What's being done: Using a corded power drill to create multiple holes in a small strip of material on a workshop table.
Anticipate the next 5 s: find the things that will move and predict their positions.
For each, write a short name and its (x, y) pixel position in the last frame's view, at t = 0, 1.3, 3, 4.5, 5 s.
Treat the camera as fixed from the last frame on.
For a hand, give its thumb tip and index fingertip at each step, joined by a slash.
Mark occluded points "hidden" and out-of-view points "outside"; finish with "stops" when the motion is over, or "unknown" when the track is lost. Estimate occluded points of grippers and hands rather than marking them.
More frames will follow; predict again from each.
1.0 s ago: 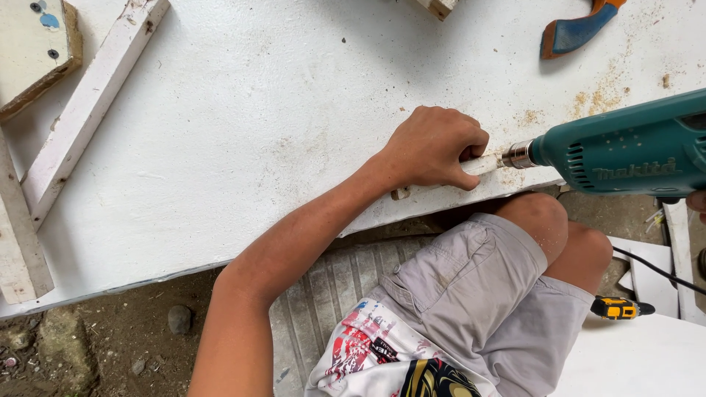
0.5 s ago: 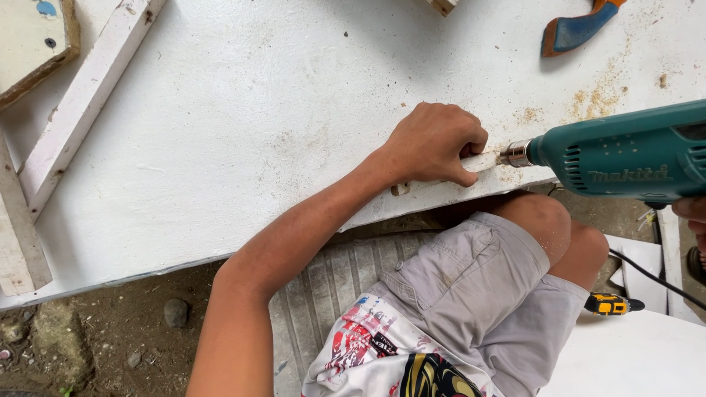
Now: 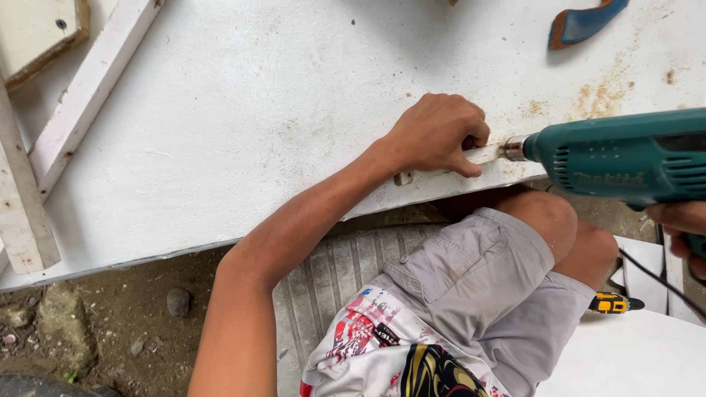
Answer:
teal corded power drill: (627, 159) (644, 155) outside outside outside
short white wooden strip: (469, 158) (470, 157) (482, 154) stops
left hand: (476, 165)/(456, 152) (466, 164)/(461, 147) (493, 175)/(489, 137) (479, 170)/(478, 150) (477, 169)/(476, 148)
right hand: (643, 208)/(666, 232) (638, 198)/(650, 151) outside/(686, 241) outside outside

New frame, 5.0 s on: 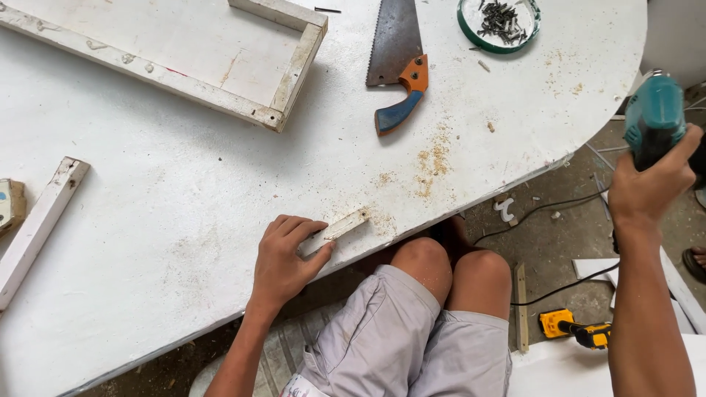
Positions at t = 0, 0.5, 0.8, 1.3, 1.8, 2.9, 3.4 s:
teal corded power drill: (655, 116) (553, 140) (480, 167) (292, 184) (453, 115) (502, 95) (495, 94)
short white wooden strip: (335, 230) (331, 231) (322, 227) (63, 319) (228, 270) (269, 234) (266, 228)
left hand: (330, 244)/(325, 227) (329, 244)/(323, 228) (317, 242)/(308, 225) (74, 352)/(27, 340) (225, 286)/(208, 271) (267, 253)/(255, 236) (266, 245)/(253, 229)
right hand: (635, 148)/(675, 125) (544, 179)/(578, 148) (478, 210)/(508, 178) (321, 221)/(319, 188) (448, 158)/(475, 127) (510, 111)/(498, 108) (501, 103)/(526, 110)

